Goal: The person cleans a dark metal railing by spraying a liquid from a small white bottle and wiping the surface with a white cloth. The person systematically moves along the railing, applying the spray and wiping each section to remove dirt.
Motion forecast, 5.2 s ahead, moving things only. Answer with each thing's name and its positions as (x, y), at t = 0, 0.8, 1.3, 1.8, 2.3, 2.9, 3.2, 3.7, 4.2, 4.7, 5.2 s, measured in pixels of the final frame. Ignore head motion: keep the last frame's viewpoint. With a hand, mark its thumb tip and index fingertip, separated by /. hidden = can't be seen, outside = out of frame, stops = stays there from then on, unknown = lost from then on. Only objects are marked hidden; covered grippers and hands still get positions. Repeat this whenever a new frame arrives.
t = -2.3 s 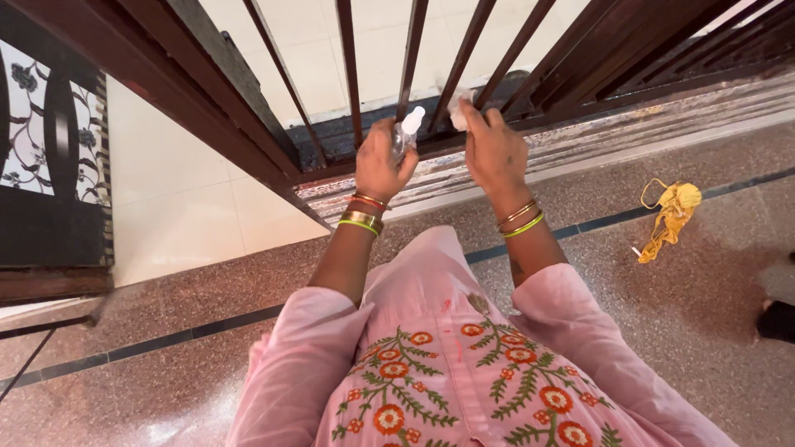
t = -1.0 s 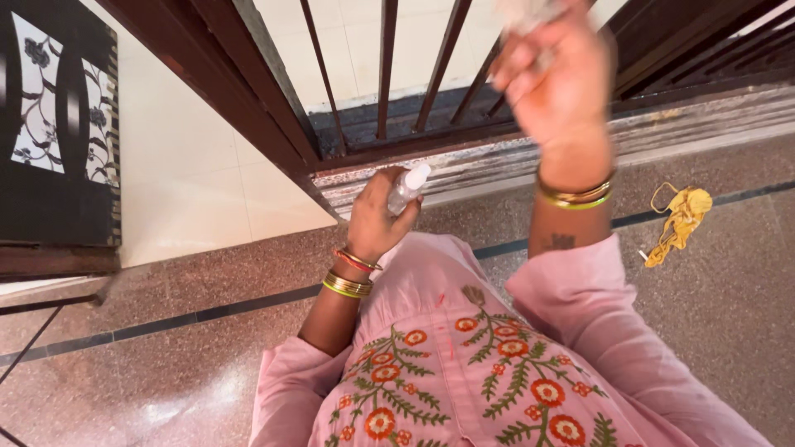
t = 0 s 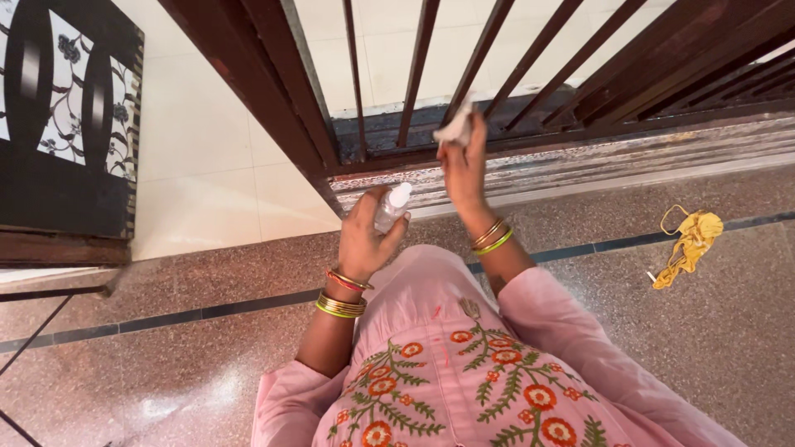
small clear spray bottle with white top: (391, 207) (394, 200) (394, 203) (384, 202) (330, 225) (264, 233) (257, 232) (272, 229) (341, 228) (388, 217) (390, 226)
white wiping cloth: (456, 124) (439, 130) (509, 32) (433, 169) (403, 134) (385, 53) (375, 77) (403, 170) (477, 153) (652, 76) (517, 99)
left hand: (404, 215)/(386, 188) (404, 211)/(386, 183) (405, 214)/(386, 186) (396, 212)/(374, 186) (342, 232)/(319, 209) (280, 240)/(258, 217) (274, 237)/(251, 216) (287, 237)/(265, 213) (354, 236)/(337, 209) (404, 222)/(381, 198) (407, 228)/(384, 208)
right hand: (451, 139)/(471, 102) (428, 161)/(432, 135) (495, 68)/(499, 23) (422, 186)/(424, 161) (400, 152)/(401, 112) (383, 23)/(377, 36) (361, 92)/(382, 45) (391, 187)/(387, 178) (471, 173)/(474, 145) (631, 112)/(669, 81) (541, 106)/(542, 80)

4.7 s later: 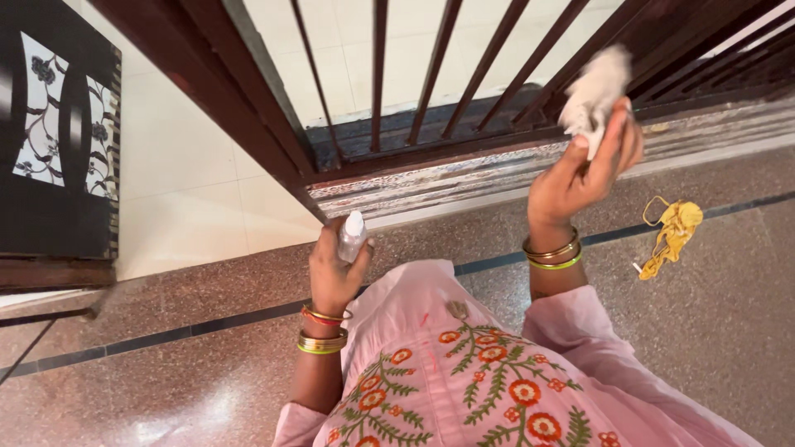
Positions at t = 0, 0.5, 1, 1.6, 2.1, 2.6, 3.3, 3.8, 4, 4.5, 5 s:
small clear spray bottle with white top: (352, 236) (354, 245) (344, 231) (357, 233) (316, 250) (243, 244) (242, 237) (252, 233) (272, 227) (298, 222) (303, 228)
white wiping cloth: (594, 97) (478, 112) (459, 117) (418, 101) (348, 74) (305, 105) (275, 127) (276, 150) (282, 166) (452, 114) (360, 120)
left hand: (368, 240)/(344, 218) (372, 245)/(348, 227) (362, 234)/(338, 213) (374, 238)/(350, 215) (333, 254)/(307, 233) (263, 248)/(236, 225) (257, 246)/(237, 219) (271, 240)/(248, 215) (289, 236)/(268, 211) (315, 230)/(293, 204) (314, 235)/(296, 207)
right hand: (577, 131)/(609, 103) (502, 119)/(502, 93) (468, 118)/(489, 102) outside (373, 76)/(392, 69) unknown

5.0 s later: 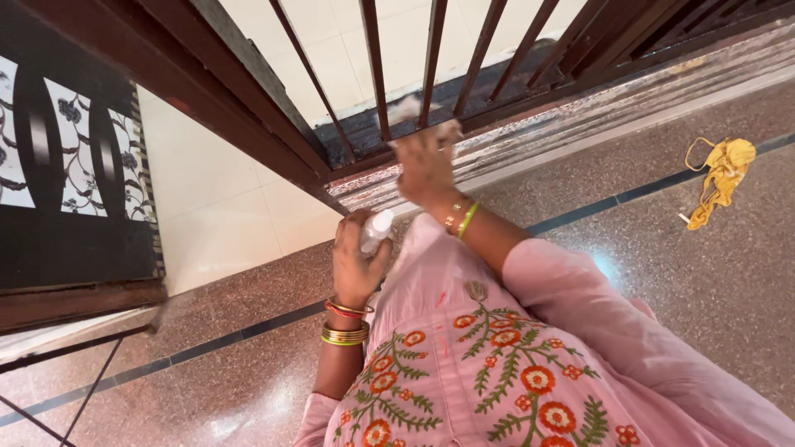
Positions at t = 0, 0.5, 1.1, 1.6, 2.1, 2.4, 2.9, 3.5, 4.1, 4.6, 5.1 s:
small clear spray bottle with white top: (376, 231) (393, 242) (449, 216) (492, 232) (488, 222) (487, 226) (477, 229) (419, 270) (376, 271) (360, 275) (310, 293)
white wiping cloth: (407, 114) (448, 97) (479, 70) (470, 129) (528, 23) (508, 62) (515, 63) (506, 99) (507, 105) (468, 131) (312, 179)
left hand: (387, 236)/(367, 212) (400, 248)/(392, 224) (458, 222)/(455, 191) (503, 236)/(494, 211) (500, 227)/(489, 205) (499, 228)/(487, 208) (489, 235)/(478, 212) (433, 271)/(419, 251) (390, 272)/(377, 252) (371, 277)/(356, 254) (322, 295)/(309, 277)
right hand: (404, 177)/(398, 139) (445, 161)/(446, 128) (463, 115)/(467, 62) (494, 125)/(487, 113) (533, 64)/(541, 39) (501, 132)/(508, 84) (518, 118)/(519, 66) (497, 128)/(498, 101) (507, 119)/(499, 107) (469, 137)/(474, 117) (321, 192)/(313, 177)

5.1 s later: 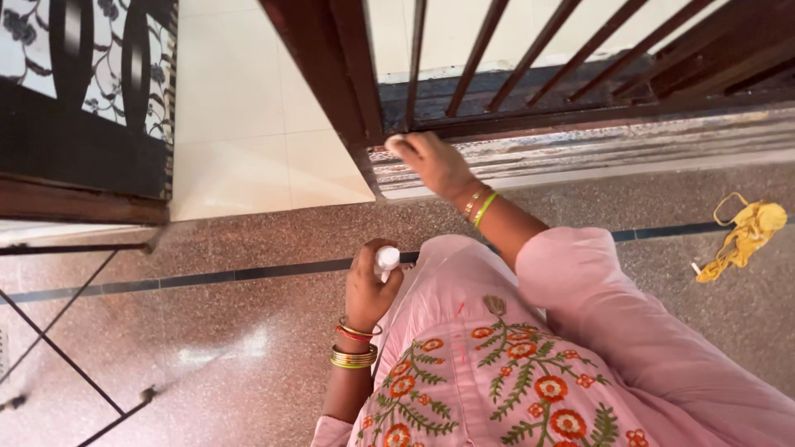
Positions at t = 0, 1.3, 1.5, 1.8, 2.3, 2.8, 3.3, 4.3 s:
small clear spray bottle with white top: (386, 262) (484, 242) (479, 244) (449, 249) (398, 259) (390, 245) (411, 241) (383, 253)
white wiping cloth: (396, 144) (607, 115) (593, 119) (498, 128) (404, 114) (544, 71) (548, 90) (360, 103)
left hand: (397, 267)/(389, 245) (492, 250)/(488, 224) (487, 250)/(479, 222) (458, 253)/(448, 229) (410, 263)/(401, 241) (404, 251)/(396, 226) (423, 246)/(415, 224) (395, 259)/(383, 235)
right hand: (403, 160)/(398, 142) (599, 131)/(611, 103) (563, 152)/(601, 104) (485, 175)/(502, 117) (404, 165)/(404, 135) (529, 116)/(544, 89) (538, 116)/(570, 71) (373, 121)/(359, 107)

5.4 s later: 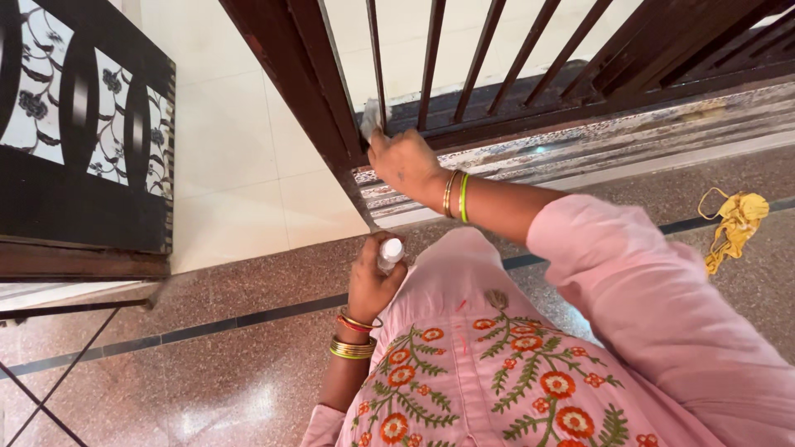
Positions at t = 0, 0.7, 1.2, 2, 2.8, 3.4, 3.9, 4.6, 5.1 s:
small clear spray bottle with white top: (390, 255) (384, 239) (405, 220) (458, 213) (475, 249) (449, 217) (442, 212) (422, 234) (409, 254)
white wiping cloth: (373, 119) outside outside outside (500, 79) outside outside outside (538, 111)
left hand: (401, 260)/(391, 236) (397, 245)/(392, 222) (417, 230)/(413, 205) (470, 222)/(463, 196) (488, 252)/(478, 233) (462, 224)/(455, 203) (456, 221)/(448, 199) (439, 240)/(429, 221) (425, 256)/(413, 239)
right hand: (386, 154)/(385, 145) outside outside (609, 22)/(608, 7) (524, 116)/(522, 105) outside unknown

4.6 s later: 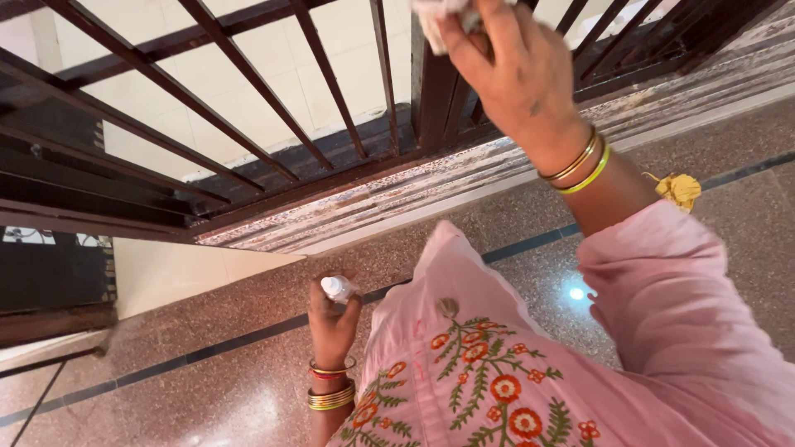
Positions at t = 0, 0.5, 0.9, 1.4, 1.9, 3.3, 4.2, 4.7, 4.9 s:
small clear spray bottle with white top: (338, 291) (327, 312) (302, 336) (277, 351) (309, 304) (424, 308) (382, 252) (380, 244) (384, 241)
white wiping cloth: (440, 19) (443, 149) (443, 158) (299, 202) (405, 173) (622, 87) hidden hidden hidden
left hand: (356, 293)/(344, 277) (344, 312)/(329, 297) (322, 334)/(304, 321) (298, 346)/(277, 334) (323, 309)/(311, 289) (443, 306)/(425, 289) (402, 254)/(384, 238) (402, 248)/(386, 232) (404, 246)/(388, 232)
right hand: (476, 38)/(456, 20) (445, 162)/(449, 149) (431, 169)/(442, 154) (312, 224)/(300, 205) (405, 207)/(400, 179) (611, 95)/(629, 75) unknown

